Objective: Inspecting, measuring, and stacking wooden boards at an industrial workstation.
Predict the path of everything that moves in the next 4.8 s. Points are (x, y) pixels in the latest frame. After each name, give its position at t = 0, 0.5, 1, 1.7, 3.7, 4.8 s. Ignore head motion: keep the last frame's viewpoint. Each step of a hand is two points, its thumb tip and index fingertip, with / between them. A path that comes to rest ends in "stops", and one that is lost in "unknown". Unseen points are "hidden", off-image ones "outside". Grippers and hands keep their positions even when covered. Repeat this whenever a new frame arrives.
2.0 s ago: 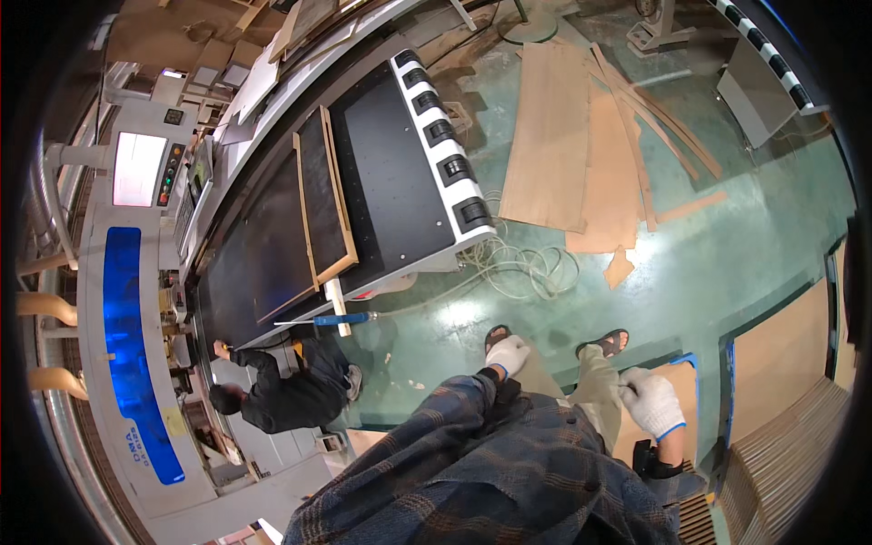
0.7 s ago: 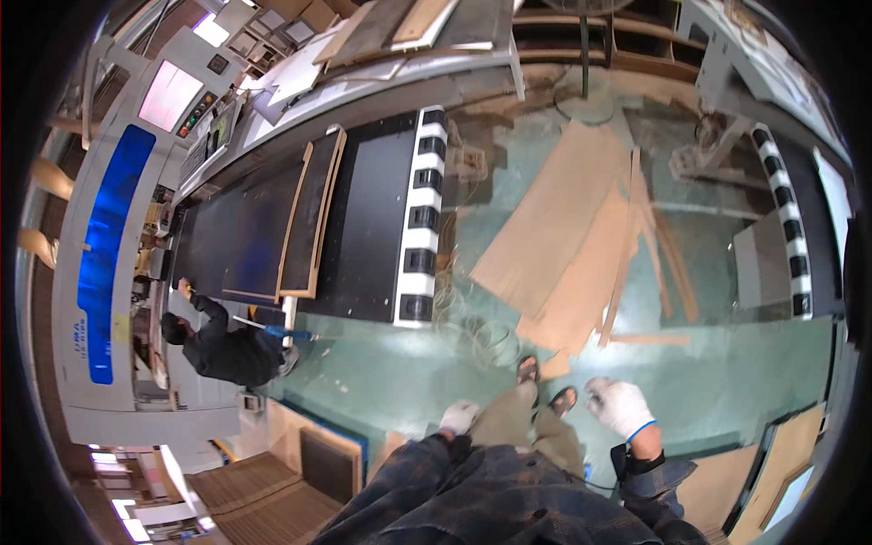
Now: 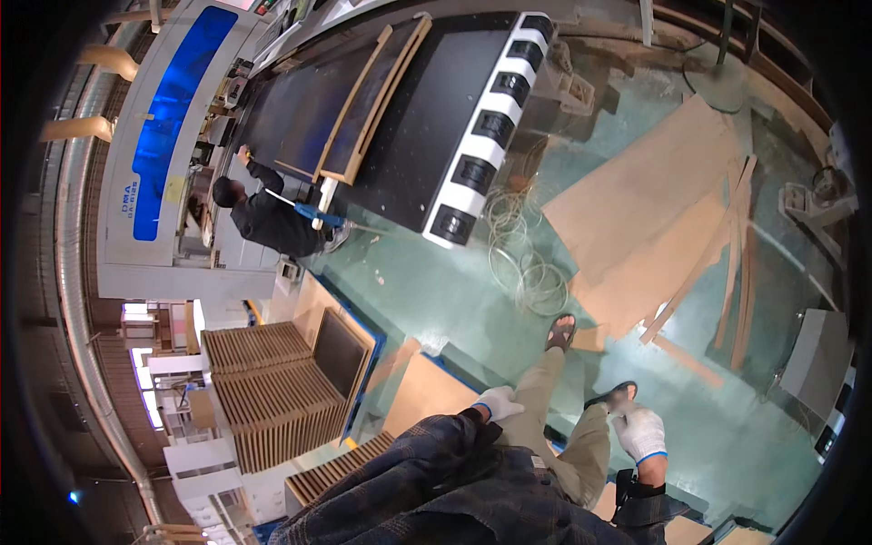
left hand: (523, 409)/(512, 399) (534, 449)/(522, 439) (570, 416)/(556, 415) (703, 429)/(695, 420) unknown
right hand: (615, 422)/(622, 413) (603, 484)/(612, 476) (605, 462)/(609, 457) (718, 532)/(716, 523) unknown

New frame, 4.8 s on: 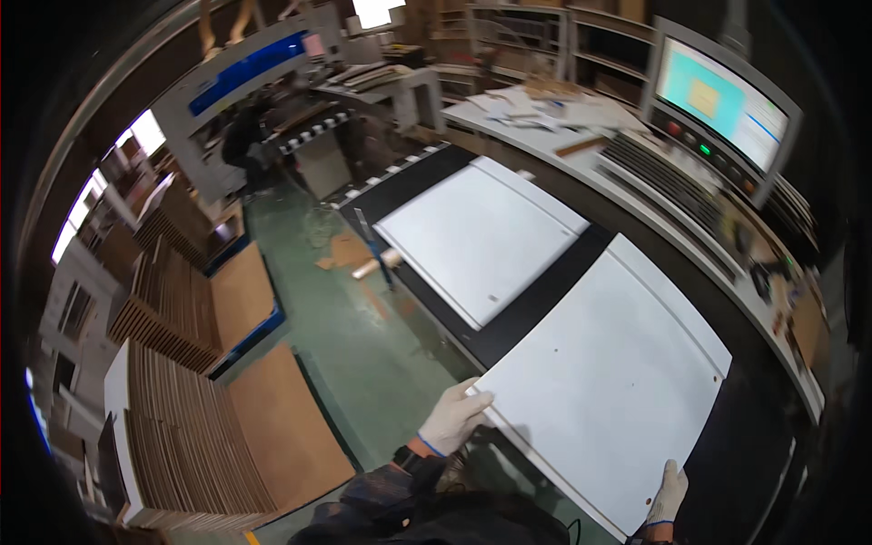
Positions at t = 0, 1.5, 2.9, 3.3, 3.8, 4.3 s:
white rectangular board: (613, 379) (502, 259) hidden hidden hidden hidden
left hand: (488, 396)/(500, 384) (420, 345)/(419, 357) (244, 278)/(245, 283) (231, 237)/(230, 241) (239, 218)/(240, 220) (234, 212)/(234, 213)
right hand: (671, 462)/(667, 459) (546, 340)/(554, 355) (240, 198)/(245, 200) (233, 167)/(237, 170) (236, 153)/(240, 155) (230, 152)/(233, 154)

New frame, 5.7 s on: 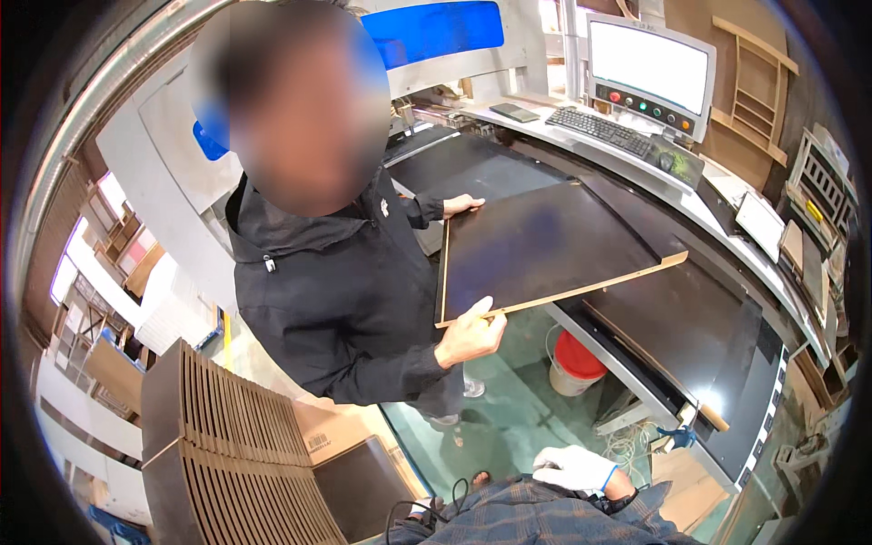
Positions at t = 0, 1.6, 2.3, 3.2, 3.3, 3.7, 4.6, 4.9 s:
dark brown grooved board: (545, 248) (545, 248) (545, 248) (545, 248) (545, 248) (545, 248) (673, 305) (670, 296)
left hand: (457, 438)/(455, 437) (479, 497)/(477, 496) (495, 527)/(489, 527) (580, 472)/(577, 473) (586, 463)/(585, 465) (615, 418)/(618, 417) (631, 374)/(630, 385) (631, 388)/(631, 390)
right hand: (537, 475)/(538, 469) (650, 516)/(646, 510) (701, 452)/(699, 437) (715, 456)/(716, 433) (718, 452)/(722, 426) (705, 398)/(716, 370) (699, 399)/(710, 370) (719, 372)/(727, 342)

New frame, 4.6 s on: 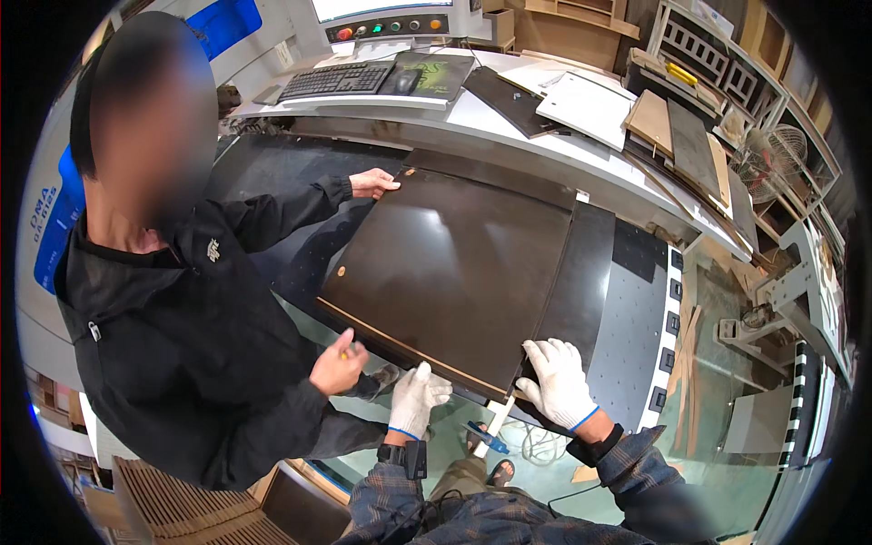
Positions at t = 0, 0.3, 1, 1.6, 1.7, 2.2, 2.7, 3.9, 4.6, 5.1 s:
dark brown grooved board: (450, 270) (441, 262) (422, 277) stops
left hand: (424, 364)/(433, 373) (428, 382)/(437, 378) (355, 393)/(355, 393) (359, 402)/(359, 396) (361, 405)/(361, 397) (442, 441)/(449, 424) (446, 434)/(452, 422) (442, 468)/(448, 456) (444, 472)/(451, 465) (382, 380)/(376, 386)
right hand: (522, 384)/(530, 344) (534, 354)/(540, 310) (394, 147)/(390, 124) (431, 170)/(420, 147) (457, 209)/(445, 185) (586, 353)/(591, 349) (602, 395)/(600, 395) (595, 434)/(595, 430) (590, 463)/(593, 458) (576, 445)/(575, 442)

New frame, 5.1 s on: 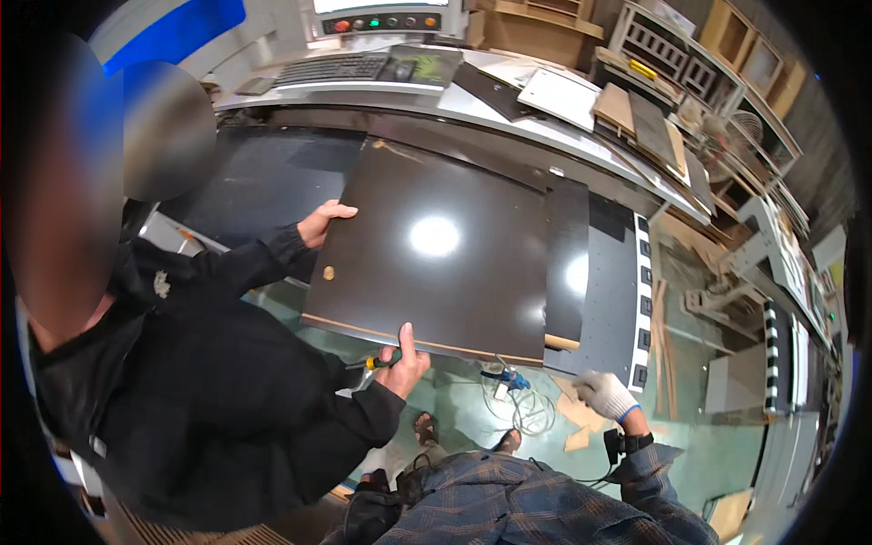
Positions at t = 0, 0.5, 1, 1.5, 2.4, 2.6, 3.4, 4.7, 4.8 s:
dark brown grooved board: (436, 245) (436, 245) (436, 245) (517, 313) (671, 359) (690, 389) (668, 407) (656, 371) (644, 368)
left hand: (395, 343)/(388, 352) (430, 330)/(417, 341) (455, 377)/(461, 381) (461, 450)/(466, 448) (640, 462)/(642, 429) (655, 470)/(660, 447) (646, 462)/(647, 445) (601, 385)/(593, 356) (599, 378)/(592, 351)
right hand: (582, 389)/(579, 388) (467, 228)/(453, 199) (452, 217)/(449, 186) (645, 366)/(630, 359) (702, 475)/(702, 460) (718, 488)/(715, 474) (690, 454)/(675, 442) (682, 441)/(682, 432) (683, 443)/(684, 433)

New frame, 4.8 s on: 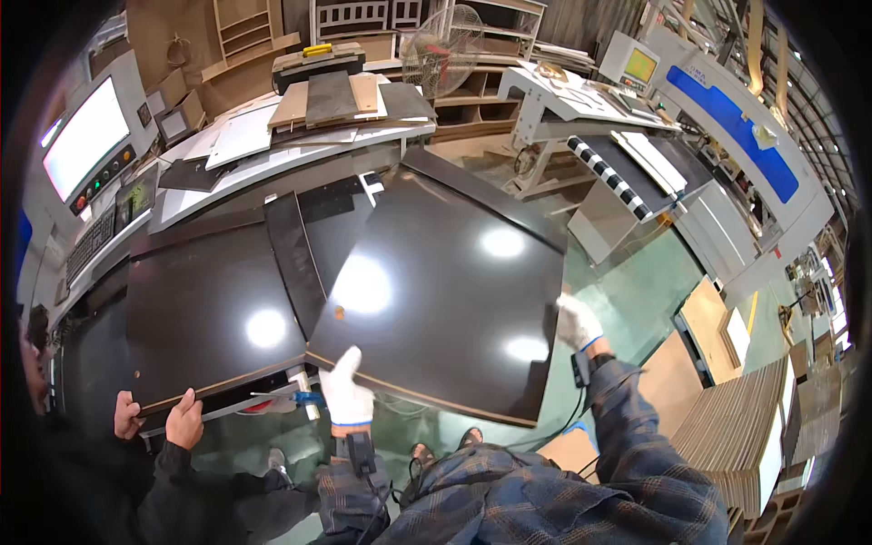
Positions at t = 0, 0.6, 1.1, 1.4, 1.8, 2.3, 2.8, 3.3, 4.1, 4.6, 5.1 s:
dark brown grooved board: (450, 290) (427, 273) (425, 253) (399, 260) (393, 249) (440, 257) (454, 264) (435, 263) (467, 328) (499, 379) (499, 371)
left hand: (354, 350)/(337, 332) (290, 335)/(295, 328) (295, 340)/(300, 330) (294, 347)/(300, 334) (288, 351)/(287, 346) (379, 369)/(368, 363) (487, 334)/(464, 326) (513, 335)/(499, 333) (571, 378)/(551, 398) (587, 455)/(563, 482) (565, 504)/(530, 521)
right hand: (544, 317)/(540, 307) (542, 230)/(518, 209) (534, 215)/(514, 191) (519, 218)/(513, 191) (504, 166)/(479, 148) (534, 227)/(518, 223) (522, 262)/(508, 270) (473, 275)/(461, 289) (487, 255)/(468, 263) (509, 274)/(487, 281) (535, 272)/(512, 277)

